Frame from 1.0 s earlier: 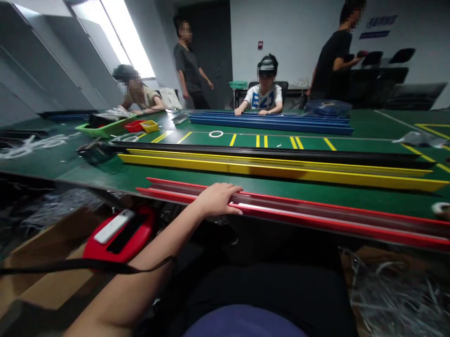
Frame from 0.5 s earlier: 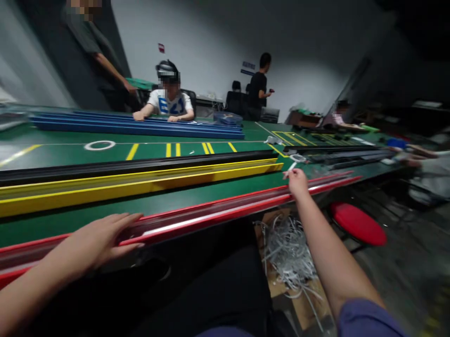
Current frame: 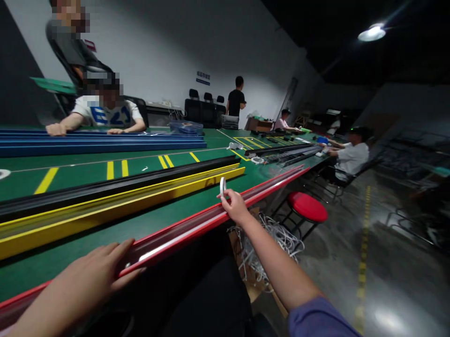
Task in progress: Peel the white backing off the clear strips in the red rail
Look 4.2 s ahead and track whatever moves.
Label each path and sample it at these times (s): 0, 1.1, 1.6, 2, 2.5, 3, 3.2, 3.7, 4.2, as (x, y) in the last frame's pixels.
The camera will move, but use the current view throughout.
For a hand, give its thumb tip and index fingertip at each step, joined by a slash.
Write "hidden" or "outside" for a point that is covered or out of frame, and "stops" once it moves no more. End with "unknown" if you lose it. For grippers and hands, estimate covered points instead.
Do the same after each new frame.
long red rail: (211, 217) (212, 210) (219, 206) (189, 224) (143, 253) stops
white tape roll: (223, 187) (225, 182) (232, 179) (229, 174) (73, 222) outside outside outside (1, 259)
left hand: (141, 261)/(138, 241) (113, 266)/(114, 240) (15, 289)/(7, 291) unknown
right hand: (221, 197)/(219, 196) (232, 186)/(234, 183) (237, 184)/(238, 181) (235, 178)/(234, 177) (126, 207)/(118, 206) (6, 234)/outside (15, 233)/outside (6, 252)/outside (5, 263)/outside

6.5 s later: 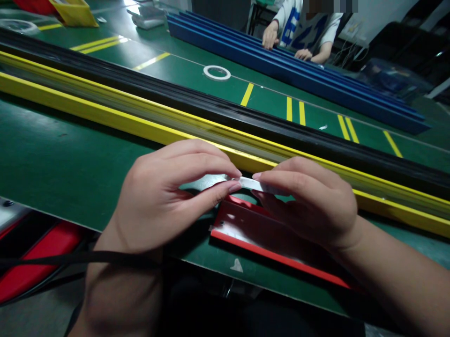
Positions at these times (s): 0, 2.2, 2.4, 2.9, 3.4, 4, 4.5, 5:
white tape roll: (260, 186) (306, 212) (306, 212) (306, 211) (305, 210) (303, 209) stops
left hand: (241, 183)/(237, 179) (218, 200)/(212, 207) (218, 200)/(213, 207) (216, 200)/(212, 206) (224, 201)/(230, 189) (232, 206)/(231, 207) (235, 205)/(232, 210) (233, 206)/(236, 209)
right hand: (262, 196)/(250, 189) (275, 240)/(259, 226) (274, 240)/(260, 227) (276, 238)/(255, 221) (274, 238)/(257, 222) (276, 238)/(260, 227) (273, 234)/(261, 227) (270, 236)/(260, 225)

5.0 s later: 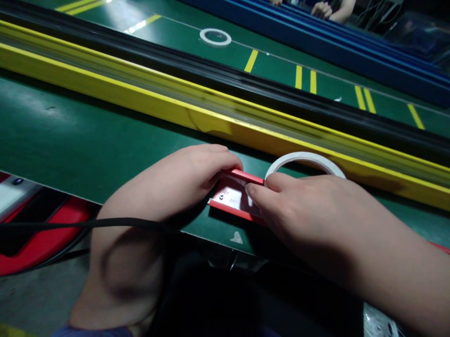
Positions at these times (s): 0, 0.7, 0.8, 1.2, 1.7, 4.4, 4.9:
left hand: (233, 179)/(236, 184) (227, 179)/(242, 171) (227, 181)/(242, 173) (236, 178)/(233, 180) (224, 180)/(222, 186) unknown

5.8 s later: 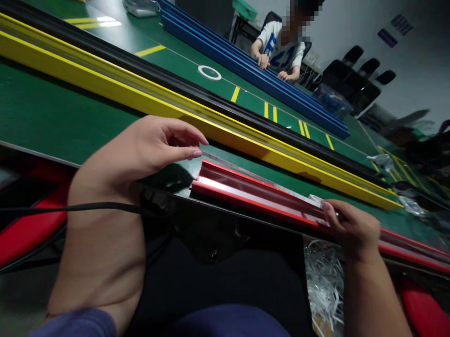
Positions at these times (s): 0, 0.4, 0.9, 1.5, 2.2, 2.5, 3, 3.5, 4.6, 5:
left hand: (206, 152)/(205, 145) (199, 169)/(198, 169) (201, 166)/(202, 161) (202, 165)/(200, 163) (200, 167)/(205, 167) (199, 168)/(206, 166) (198, 168)/(205, 165) (200, 166)/(202, 166) (198, 169)/(203, 164) (200, 170)/(203, 163)
right hand: (324, 206)/(322, 203) (326, 206)/(321, 204) (329, 203)/(326, 209) (330, 201)/(328, 206) (327, 202)/(327, 209) (326, 203)/(326, 209) (326, 204)/(326, 210) (331, 205)/(329, 209) (338, 207)/(334, 208) (337, 206)/(334, 207)

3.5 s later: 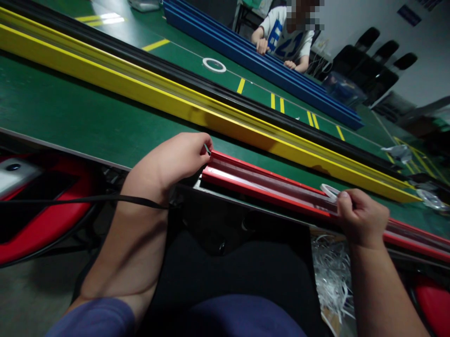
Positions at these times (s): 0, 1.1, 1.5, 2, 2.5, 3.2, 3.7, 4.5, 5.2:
white tape roll: (331, 193) (336, 196) (335, 195) (334, 194) (331, 193) (344, 194) (341, 194) stops
left hand: (208, 158)/(209, 158) (207, 161)/(210, 156) (208, 162)/(211, 156) (211, 162)/(213, 159) (216, 161)/(220, 159) stops
right hand: (342, 196)/(339, 201) (350, 199)/(345, 200) (349, 198)/(345, 199) (348, 198)/(343, 199) (343, 196)/(338, 196) (335, 203)/(326, 190) (337, 199)/(325, 191) (326, 200)/(331, 202) (327, 199)/(329, 202)

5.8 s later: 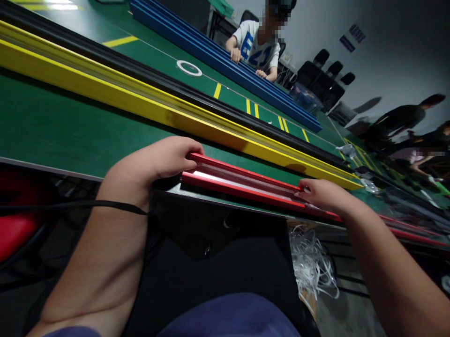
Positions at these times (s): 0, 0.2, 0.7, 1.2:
white tape roll: (307, 190) (307, 190) (316, 194) (327, 188)

